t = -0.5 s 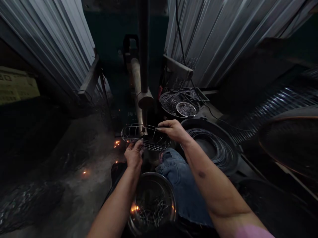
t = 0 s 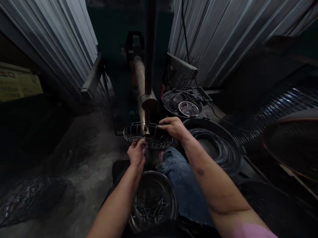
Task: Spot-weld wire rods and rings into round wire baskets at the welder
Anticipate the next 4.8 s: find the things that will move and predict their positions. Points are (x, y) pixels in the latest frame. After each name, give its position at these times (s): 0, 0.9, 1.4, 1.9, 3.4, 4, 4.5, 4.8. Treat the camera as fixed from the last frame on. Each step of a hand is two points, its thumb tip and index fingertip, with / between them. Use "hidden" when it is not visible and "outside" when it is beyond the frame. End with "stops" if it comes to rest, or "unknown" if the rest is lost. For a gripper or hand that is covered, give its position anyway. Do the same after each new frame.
round wire basket: (148, 136) (142, 134) (141, 136) (142, 137) (144, 137) (146, 137) stops
left hand: (144, 138)/(140, 139) (136, 139)/(136, 141) (138, 141)/(136, 142) unknown
right hand: (156, 126)/(157, 126) (151, 124)/(148, 123) (149, 138)/(147, 138) (148, 139)/(146, 138) (164, 126)/(163, 124) (167, 131)/(165, 129) (168, 134)/(167, 132) (164, 136)/(163, 133)

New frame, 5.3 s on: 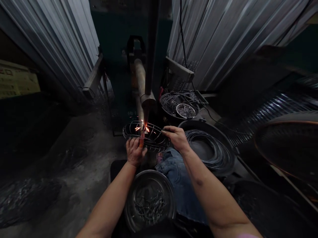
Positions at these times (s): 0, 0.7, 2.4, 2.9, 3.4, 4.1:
right hand: (161, 132)/(161, 132) (153, 127)/(153, 129) (156, 132)/(156, 131) (160, 134)/(159, 132) (161, 136)/(157, 131) (157, 128)/(155, 126)

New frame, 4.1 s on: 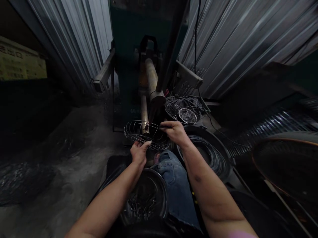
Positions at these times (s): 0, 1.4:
right hand: (160, 129)/(158, 127) (168, 133)/(166, 130)

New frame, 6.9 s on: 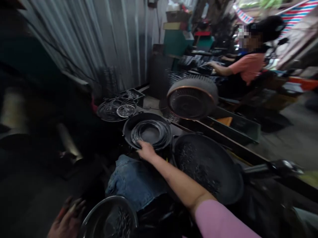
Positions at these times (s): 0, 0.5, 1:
left hand: (79, 208)/(73, 200) (64, 221)/(63, 211) outside/(54, 234)
right hand: (138, 152)/(137, 145) (147, 151)/(146, 146) (119, 168)/(118, 162)

